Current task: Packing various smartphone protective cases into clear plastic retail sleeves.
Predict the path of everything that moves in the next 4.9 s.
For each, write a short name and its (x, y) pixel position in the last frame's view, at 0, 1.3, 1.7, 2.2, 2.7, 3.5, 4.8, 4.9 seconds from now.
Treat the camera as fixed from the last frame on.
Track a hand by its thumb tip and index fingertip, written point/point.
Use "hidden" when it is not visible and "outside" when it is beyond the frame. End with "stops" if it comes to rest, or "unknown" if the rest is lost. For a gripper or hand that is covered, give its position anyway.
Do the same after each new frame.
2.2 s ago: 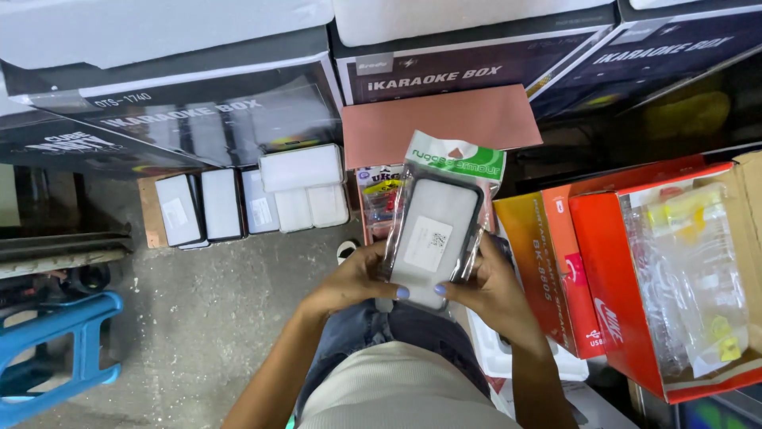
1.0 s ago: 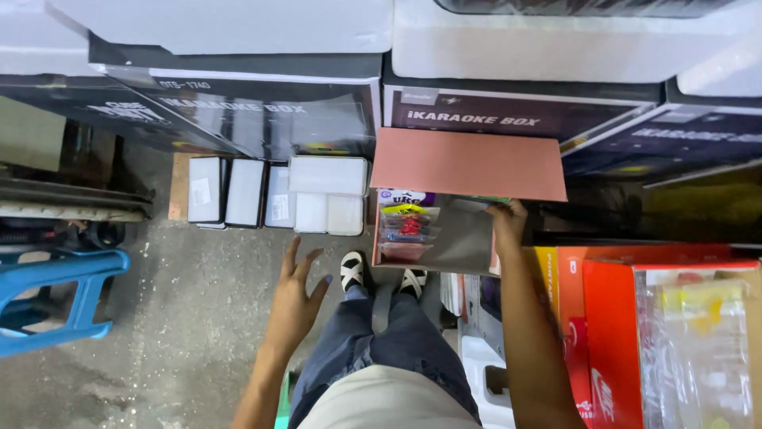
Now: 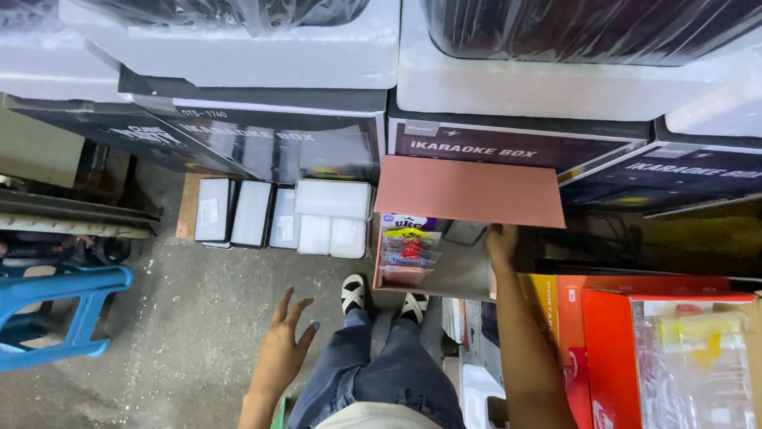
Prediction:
black-rimmed phone case in green-topped sleeve: (467, 232) (477, 219) stops
clear plastic sleeve with yellow-green hang tab: (705, 372) (705, 372) (704, 386) (701, 392) (555, 304) (388, 219) (328, 240) (330, 232)
left hand: (314, 327)/(309, 295) (356, 303)/(360, 276) (372, 303)/(381, 278) (372, 299)/(382, 276) (378, 279)/(463, 300) (367, 295)/(390, 282) (330, 285)/(330, 266) (333, 284)/(334, 264)
right hand: (489, 222)/(496, 210) (526, 311)/(531, 294) (678, 420)/outside outside (579, 354)/(578, 370) (444, 332)/(440, 316) (363, 324)/(367, 302) (364, 320)/(372, 302)

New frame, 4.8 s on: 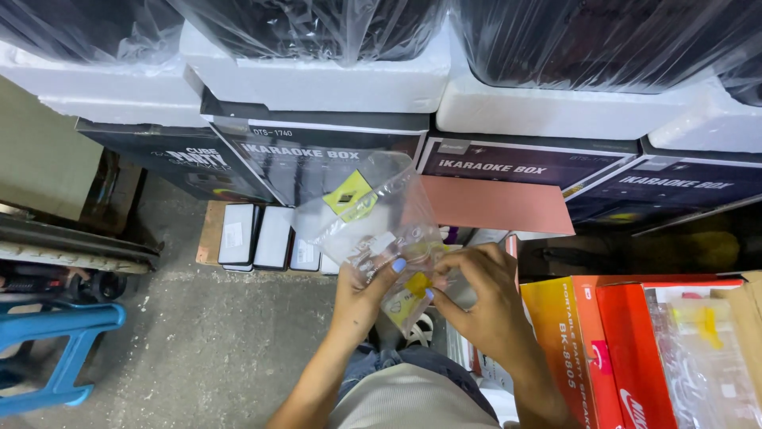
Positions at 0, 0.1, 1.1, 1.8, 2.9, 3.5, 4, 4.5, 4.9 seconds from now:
clear plastic sleeve with yellow-green hang tab: (379, 238) (378, 233) (375, 219) (359, 224) (238, 297) (192, 303) (197, 295) (188, 214) (242, 184)
clear phone case with white insert: (355, 216) (355, 216) (355, 216) (355, 216) (355, 216) (355, 216) (343, 232) (416, 293) (393, 325)
left hand: (400, 266)/(397, 251) (399, 267)/(397, 252) (406, 256)/(395, 252) (378, 249)/(368, 237) (285, 347)/(263, 315) (264, 349)/(235, 313) (270, 338)/(238, 302) (284, 293)/(263, 262) (335, 268)/(318, 236)
right hand: (434, 296)/(441, 273) (433, 294)/(442, 275) (411, 286)/(419, 279) (397, 315)/(397, 306) (376, 243)/(373, 240) (388, 229)/(383, 240) (380, 236)/(378, 240) (444, 222)/(444, 225) (393, 298)/(392, 265)

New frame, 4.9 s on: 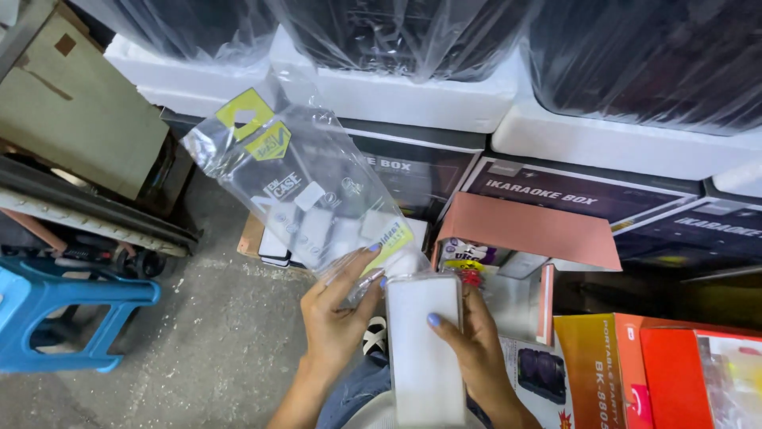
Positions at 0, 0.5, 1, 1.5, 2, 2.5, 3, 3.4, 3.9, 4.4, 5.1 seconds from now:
clear plastic sleeve with yellow-green hang tab: (307, 191) (348, 193) (344, 198) (323, 200) (345, 192) (348, 201) (357, 204) (367, 214) (331, 206) (350, 214) (388, 245)
clear phone case with white insert: (426, 350) (425, 343) (410, 341) (414, 341) (409, 346) (406, 350) (406, 343) (413, 338) (389, 326) (394, 314) (401, 282)
left hand: (379, 283)/(369, 250) (383, 302)/(398, 258) (376, 309)/(391, 258) (375, 347)/(376, 255) (375, 294)/(360, 239) (373, 305)/(354, 242) (378, 311)/(373, 252) (386, 303)/(348, 249) (360, 285)/(364, 258) (371, 301)/(379, 291) (398, 279)/(401, 264)
right hand: (431, 323)/(432, 290) (435, 318)/(443, 287) (421, 326)/(434, 290) (423, 330)/(436, 295) (415, 336)/(435, 290) (416, 347)/(443, 285) (416, 343)/(447, 282) (419, 335)/(458, 276) (430, 366)/(423, 348) (443, 355)/(448, 340) (452, 335)/(465, 326)

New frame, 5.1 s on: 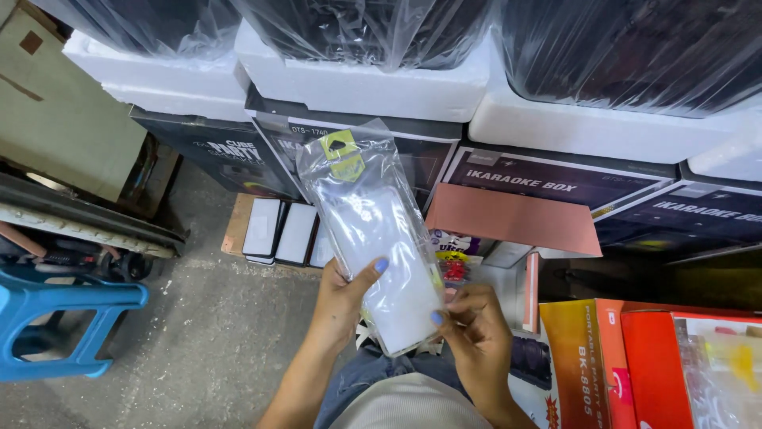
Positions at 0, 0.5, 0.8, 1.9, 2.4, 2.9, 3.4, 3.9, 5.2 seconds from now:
clear plastic sleeve with yellow-green hang tab: (369, 232) (372, 237) (389, 233) (381, 239) (381, 243) (373, 241) (378, 243) (405, 252) (432, 268)
clear phone case with white insert: (383, 268) (379, 265) (391, 245) (381, 239) (383, 244) (376, 243) (375, 236) (405, 254) (432, 276)
left hand: (380, 265)/(383, 251) (370, 260)/(377, 248) (399, 276)/(406, 264) (358, 232)/(385, 235) (362, 239)/(387, 239) (356, 242)/(375, 237) (358, 231)/(382, 231) (414, 294)/(410, 249) (401, 272)/(405, 276)
right hand: (435, 317)/(447, 308) (414, 341)/(445, 282) (426, 319)/(452, 271) (438, 299)/(443, 272) (423, 301)/(431, 282) (422, 300)/(427, 293) (418, 323)/(419, 310) (434, 323)/(434, 320) (477, 276)/(473, 271)

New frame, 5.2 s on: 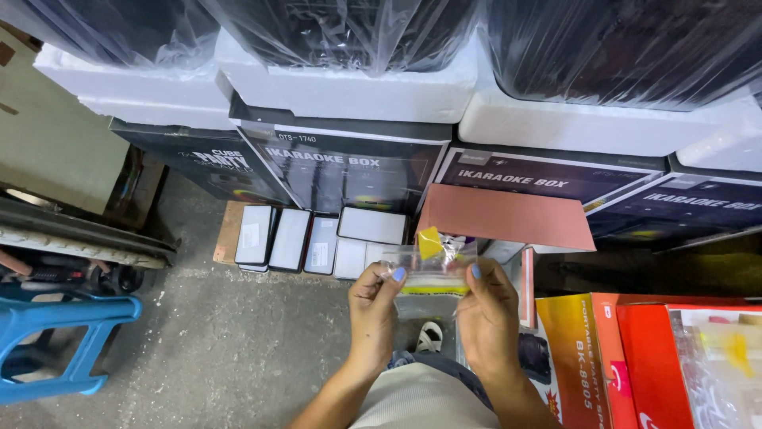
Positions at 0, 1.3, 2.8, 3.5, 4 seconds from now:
clear plastic sleeve with yellow-green hang tab: (429, 268) (420, 222) (441, 194) (460, 199) (460, 195)
clear phone case with white insert: (429, 276) (419, 224) (440, 201) (457, 205) (456, 205)
left hand: (397, 274)/(401, 278) (407, 282)/(398, 292) (412, 300)/(395, 287) (417, 301)/(407, 291) (408, 297)/(400, 289)
right hand: (474, 274)/(470, 268) (450, 303)/(467, 280) (479, 283)/(481, 278) (479, 303)/(491, 294) (467, 310)/(489, 300)

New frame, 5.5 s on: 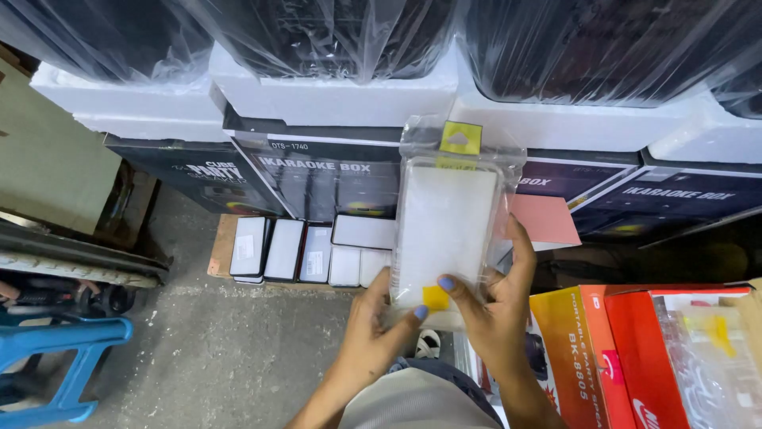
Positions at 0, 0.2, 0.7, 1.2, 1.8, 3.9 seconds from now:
clear plastic sleeve with yellow-green hang tab: (448, 226) (445, 233) (441, 257) (545, 307) (530, 246) (520, 246)
clear phone case with white insert: (444, 236) (442, 243) (438, 266) (538, 308) (528, 248) (520, 248)
left hand: (420, 305)/(423, 276) (432, 298)/(424, 271) (407, 298)/(413, 294) (470, 342)/(466, 320) (412, 301)/(408, 278) (336, 266)/(339, 251)
right hand: (446, 279)/(509, 222) (441, 285)/(499, 228) (469, 292)/(487, 248) (575, 327)/(574, 295) (528, 256)/(522, 245) unknown

